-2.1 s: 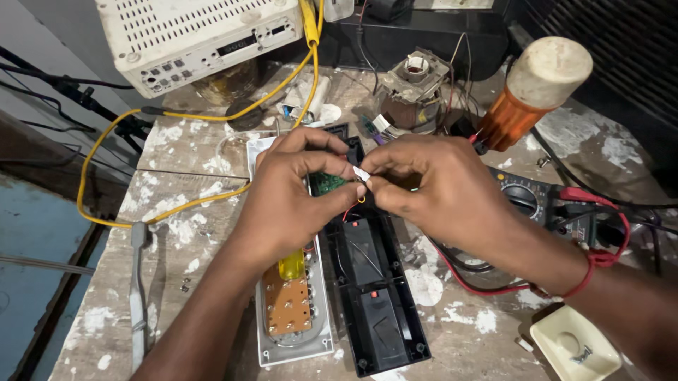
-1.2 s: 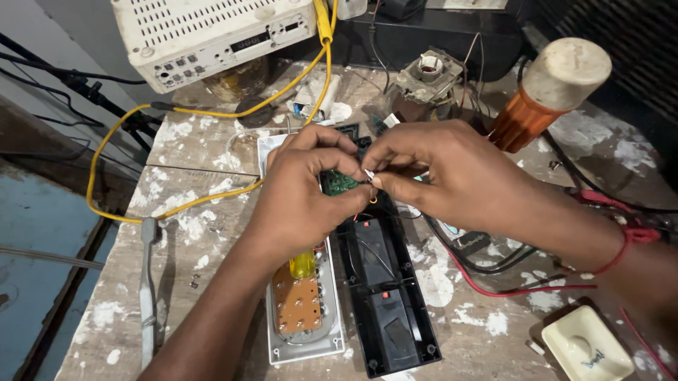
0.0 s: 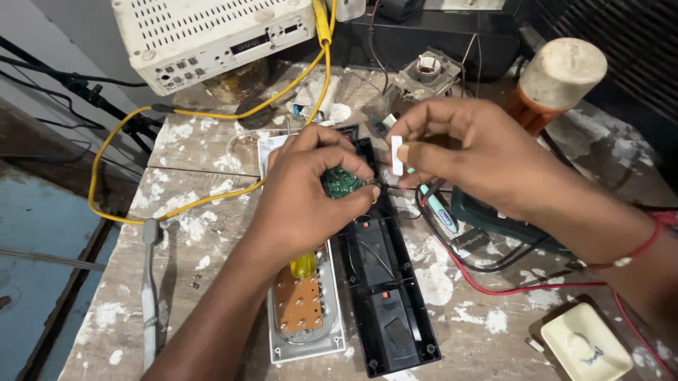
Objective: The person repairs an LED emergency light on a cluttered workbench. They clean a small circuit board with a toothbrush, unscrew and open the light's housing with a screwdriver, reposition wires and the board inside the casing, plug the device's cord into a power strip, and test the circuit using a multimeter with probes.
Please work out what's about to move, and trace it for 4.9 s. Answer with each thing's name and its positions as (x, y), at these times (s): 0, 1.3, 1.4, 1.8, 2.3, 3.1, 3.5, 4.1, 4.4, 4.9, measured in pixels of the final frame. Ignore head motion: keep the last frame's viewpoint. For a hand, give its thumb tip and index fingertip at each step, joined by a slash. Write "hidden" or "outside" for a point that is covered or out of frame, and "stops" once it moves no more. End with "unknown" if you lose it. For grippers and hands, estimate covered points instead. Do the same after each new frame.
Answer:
small white plastic strip: (397, 156) (377, 166) (376, 164) (373, 156) (339, 136) (307, 126) (287, 120) (289, 129) (293, 132) (284, 126)
purple and teal toothbrush: (426, 193) (426, 193) (426, 193) (426, 193) (409, 157) (394, 128) (392, 123) (396, 128) stops
left hand: (372, 194)/(364, 175) (379, 181)/(375, 153) (375, 179)/(374, 151) (371, 163)/(372, 143) (337, 142)/(343, 123) (299, 131)/(308, 113) (285, 131)/(287, 104) (295, 141)/(293, 114) (295, 140)/(293, 114) (282, 136)/(280, 108)
right hand: (399, 153)/(391, 146) (418, 179)/(402, 154) (459, 142)/(443, 126) (473, 167)/(468, 150) (407, 172)/(418, 148) (394, 146)/(388, 114) (400, 138)/(385, 106) (406, 145)/(389, 117) (415, 139)/(395, 106) (409, 144)/(390, 112)

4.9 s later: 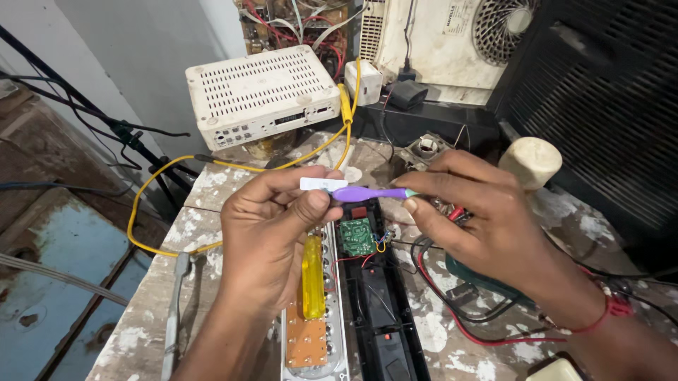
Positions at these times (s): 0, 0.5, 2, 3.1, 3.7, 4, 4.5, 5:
small white plastic strip: (323, 185) (345, 200) (322, 183) (325, 183) (325, 183) (343, 190) (349, 189) (372, 210)
purple and teal toothbrush: (410, 194) (413, 188) (400, 197) (396, 192) (396, 190) (398, 191) (410, 200) (466, 204)
left hand: (322, 193)/(321, 172) (338, 208)/(339, 184) (312, 181)/(327, 174) (319, 186)/(326, 168) (318, 187)/(323, 166) (335, 193)/(339, 176) (342, 197)/(343, 181) (367, 211)/(366, 200)
right hand: (415, 206)/(402, 182) (418, 197)/(408, 173) (401, 214)/(394, 192) (399, 206)/(395, 186) (401, 207)/(396, 185) (406, 207)/(395, 190) (417, 205)/(422, 195) (394, 210)/(381, 212)

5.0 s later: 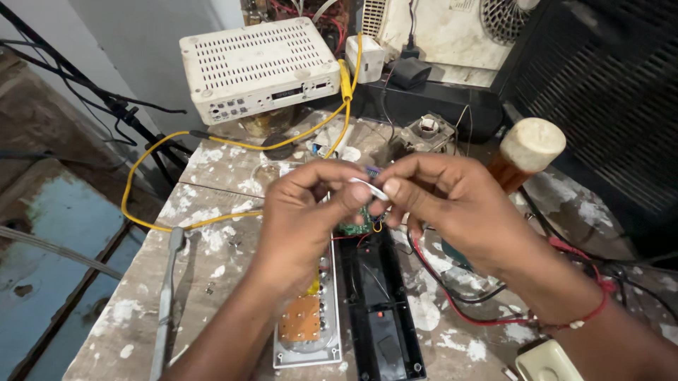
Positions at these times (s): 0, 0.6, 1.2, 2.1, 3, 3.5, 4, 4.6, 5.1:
small white plastic strip: (369, 188) (279, 203) (209, 208) (222, 210) stops
left hand: (363, 188)/(363, 177) (193, 227)/(174, 204) (128, 238)/(124, 231) (141, 232)/(130, 213) (176, 214)/(166, 210) (335, 222)/(318, 219) (339, 221)/(333, 222) (297, 213)/(301, 209) (338, 241)/(325, 222)
right hand: (391, 187)/(377, 190) (289, 205)/(284, 202) (227, 201)/(223, 198) (243, 206)/(237, 199) (337, 194)/(324, 185) (413, 203)/(411, 187) (385, 230)/(382, 197) (363, 215)/(346, 196) (355, 204)/(352, 198)

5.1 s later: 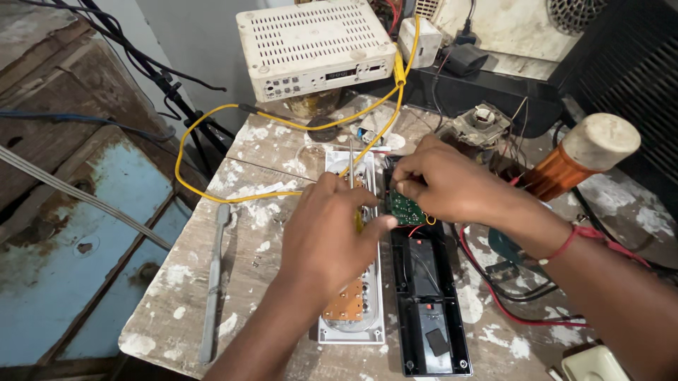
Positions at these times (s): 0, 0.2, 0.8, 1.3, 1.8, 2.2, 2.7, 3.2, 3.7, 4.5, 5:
green circuit board: (408, 207) (406, 208) (409, 209) (410, 208) (410, 210) (409, 206) (411, 207) (436, 199) (433, 198) (418, 202) (415, 205)
black plastic housing half: (423, 269) (423, 269) (423, 269) (423, 269) (423, 269) (423, 269) (423, 269) (442, 265) (438, 268) (431, 271) (435, 274)
left hand: (389, 226)/(375, 206) (399, 243)/(379, 208) (391, 241)/(382, 205) (390, 239)/(385, 212) (390, 239)/(385, 212) (391, 241)/(387, 207) (392, 241)/(389, 204) (421, 217)/(408, 178) (417, 202)/(419, 180) (366, 202)/(361, 191) (372, 222)/(343, 194)
right hand: (403, 191)/(399, 185) (407, 195)/(402, 191) (410, 207)/(407, 191) (403, 204)/(400, 189) (405, 197)/(404, 185) (413, 233)/(399, 190) (420, 236)/(401, 187) (446, 235)/(431, 174) (444, 234)/(433, 172) (426, 235)/(402, 183) (421, 235)/(400, 183)

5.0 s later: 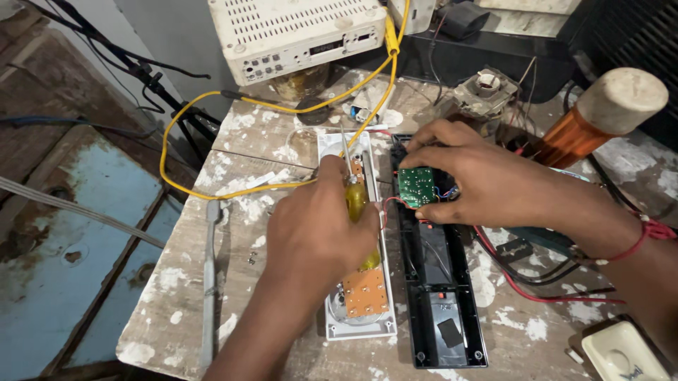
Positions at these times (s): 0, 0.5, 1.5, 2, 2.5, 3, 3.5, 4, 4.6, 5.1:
green circuit board: (417, 186) (418, 188) (427, 191) (429, 195) (430, 193) (430, 194) (431, 193) (431, 193) (445, 182) (447, 175)
yellow-handled screwdriver: (356, 201) (294, 228) (280, 187) (280, 218) (281, 262) stops
yellow cable: (265, 187) (265, 187) (265, 187) (265, 187) (229, 191) (234, 168) (261, 148) (228, 157) (271, 148) (271, 148)
left hand: (370, 209)/(338, 181) (310, 220)/(280, 202) (329, 224)/(326, 220) (333, 210)/(334, 208) (301, 176)/(312, 168) (307, 134)/(319, 118) (341, 118)/(349, 111) (310, 124)/(327, 111) (386, 184)/(394, 175) (401, 196)/(394, 195)
right hand: (425, 218)/(399, 164) (423, 222)/(399, 164) (432, 225)/(412, 170) (436, 228)/(415, 173) (432, 227)/(415, 171) (438, 226)/(416, 171) (439, 225)/(417, 171) (437, 231)/(415, 171) (448, 220)/(427, 155) (446, 217)/(434, 150)

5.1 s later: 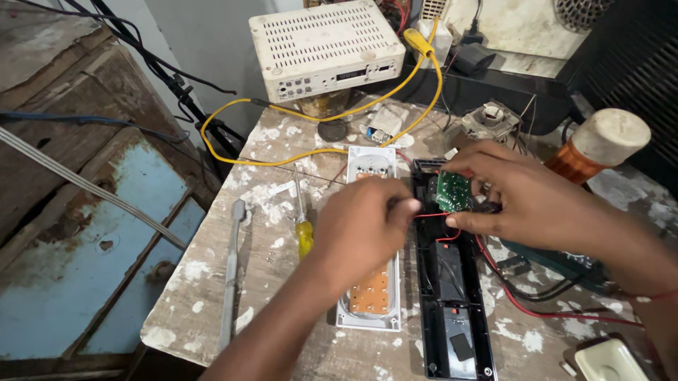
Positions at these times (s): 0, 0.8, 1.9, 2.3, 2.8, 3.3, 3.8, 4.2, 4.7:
green circuit board: (454, 192) (449, 203) (446, 205) stops
yellow-handled screwdriver: (304, 231) (296, 252) (287, 244) (194, 226) (221, 204) (251, 196) stops
left hand: (413, 206)/(406, 205) (323, 227)/(297, 242) (306, 240)/(285, 262) (205, 229)/(185, 235) (226, 211)/(209, 213) (251, 192)/(239, 191) (247, 183)/(233, 182) (261, 270)/(224, 277) (233, 284)/(213, 286)
right hand: (452, 229)/(444, 170) (443, 238)/(440, 181) (438, 241)/(441, 186) (441, 242)/(442, 187) (441, 240)/(444, 189) (437, 240)/(438, 185) stops

